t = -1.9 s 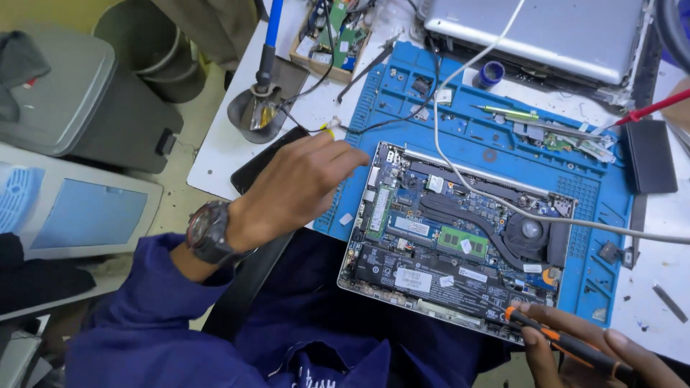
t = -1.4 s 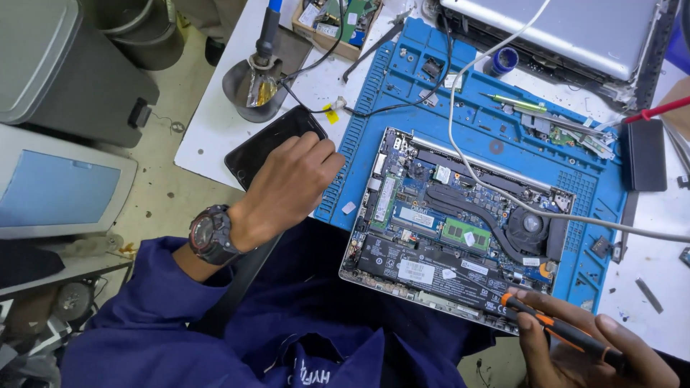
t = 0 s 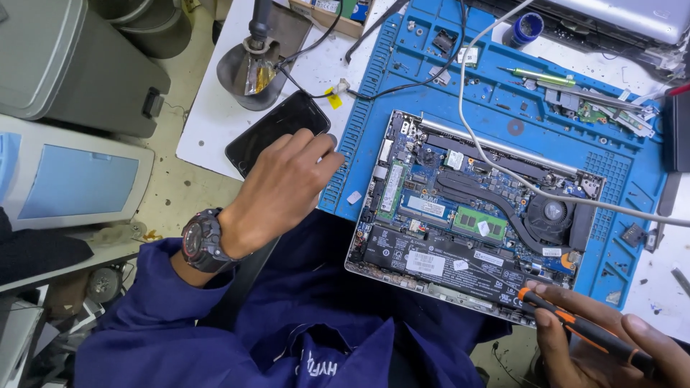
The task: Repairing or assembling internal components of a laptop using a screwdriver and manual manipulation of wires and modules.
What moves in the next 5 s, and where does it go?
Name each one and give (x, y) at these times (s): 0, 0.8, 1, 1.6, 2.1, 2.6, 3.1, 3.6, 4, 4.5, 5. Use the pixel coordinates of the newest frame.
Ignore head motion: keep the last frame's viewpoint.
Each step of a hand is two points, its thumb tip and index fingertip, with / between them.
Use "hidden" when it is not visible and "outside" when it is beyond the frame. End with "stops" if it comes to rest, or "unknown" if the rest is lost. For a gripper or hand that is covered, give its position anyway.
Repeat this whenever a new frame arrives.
orange and black screwdriver: (536, 301) (535, 297) (536, 297) (534, 295) (539, 298) (544, 302) (544, 304) (535, 289) (535, 277) (533, 275) (471, 243)
left hand: (304, 160)/(327, 167) (317, 170)/(338, 166) (324, 174)/(340, 167) (313, 161)/(337, 161) (312, 171)/(334, 181) (319, 163)/(337, 174) (321, 160)/(335, 176) (326, 165)/(335, 179) (334, 165)/(343, 169) (330, 156)/(343, 167) (319, 163)/(343, 148)
right hand: (540, 308)/(621, 299) (534, 310)/(553, 296) (535, 320)/(578, 287) (539, 304)/(571, 286) (541, 304)/(562, 286) (545, 317)/(584, 294) (549, 313)/(616, 295) (542, 316)/(582, 279) (585, 275)/(560, 265) (537, 279)/(588, 267) unknown

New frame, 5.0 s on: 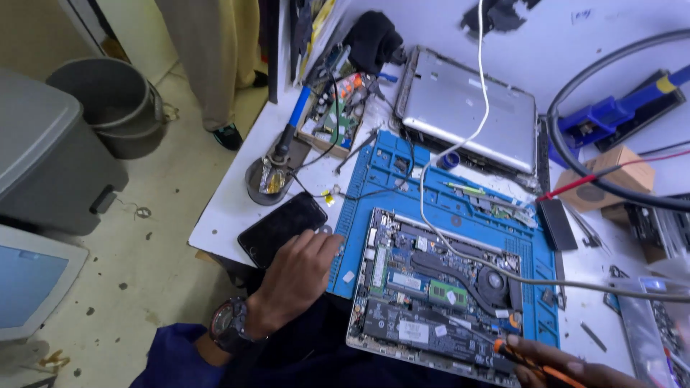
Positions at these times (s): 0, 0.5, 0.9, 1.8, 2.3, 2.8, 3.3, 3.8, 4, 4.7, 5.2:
orange and black screwdriver: (446, 314) (386, 276) (380, 275) (384, 273) (386, 273) (394, 273) (376, 272) (375, 274) (376, 275) (397, 277) (525, 345)

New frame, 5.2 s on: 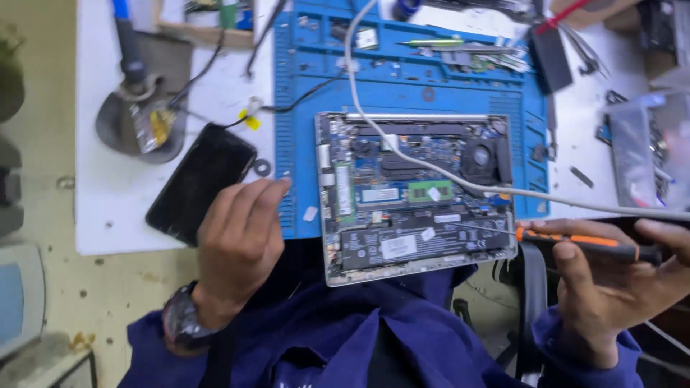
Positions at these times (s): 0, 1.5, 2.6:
orange and black screwdriver: (532, 235) outside (665, 195)
clear plastic box of screws: (652, 151) (673, 145) (650, 133)
left hand: (270, 192)/(286, 181) (353, 240)/(351, 212) unknown
right hand: (560, 236)/(636, 234) (658, 168)/(681, 168) (634, 175)/(643, 172)

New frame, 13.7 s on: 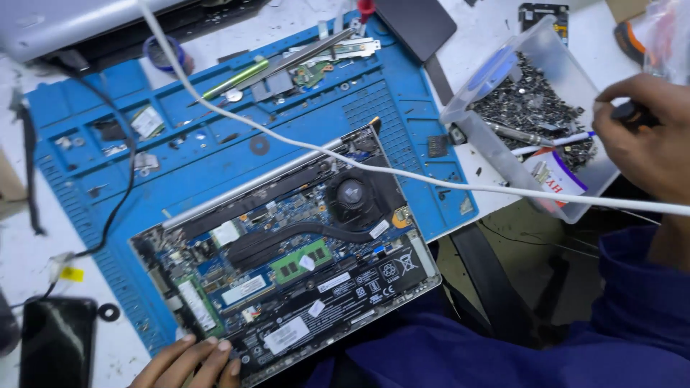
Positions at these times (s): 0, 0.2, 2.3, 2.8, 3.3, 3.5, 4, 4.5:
orange and black screwdriver: (631, 113) (662, 159) hidden hidden hidden outside (340, 380) (324, 320)
red test probe with lead: (365, 9) (365, 9) (386, 2) hidden hidden hidden hidden hidden
left hand: (242, 362)/(229, 343) outside/(249, 371) unknown
right hand: (599, 100)/(598, 105) (633, 143)/(631, 143) outside unknown

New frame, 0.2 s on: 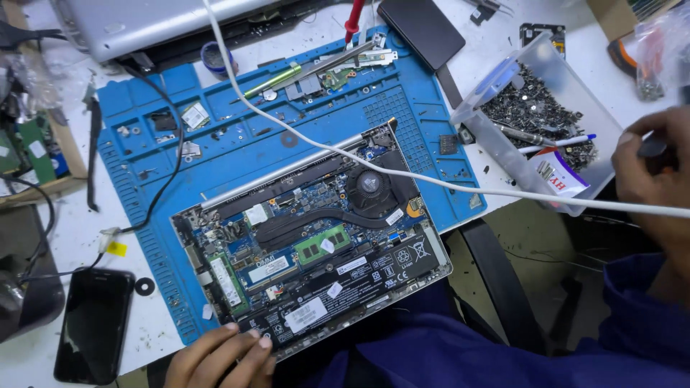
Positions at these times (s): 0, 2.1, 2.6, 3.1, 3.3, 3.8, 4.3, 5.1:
orange and black screwdriver: (652, 148) hidden hidden hidden (431, 348) (363, 313) (346, 273) (353, 272)
red test probe with lead: (354, 18) (405, 7) hidden hidden hidden hidden hidden hidden
right hand: (626, 137)/(625, 137) outside unknown

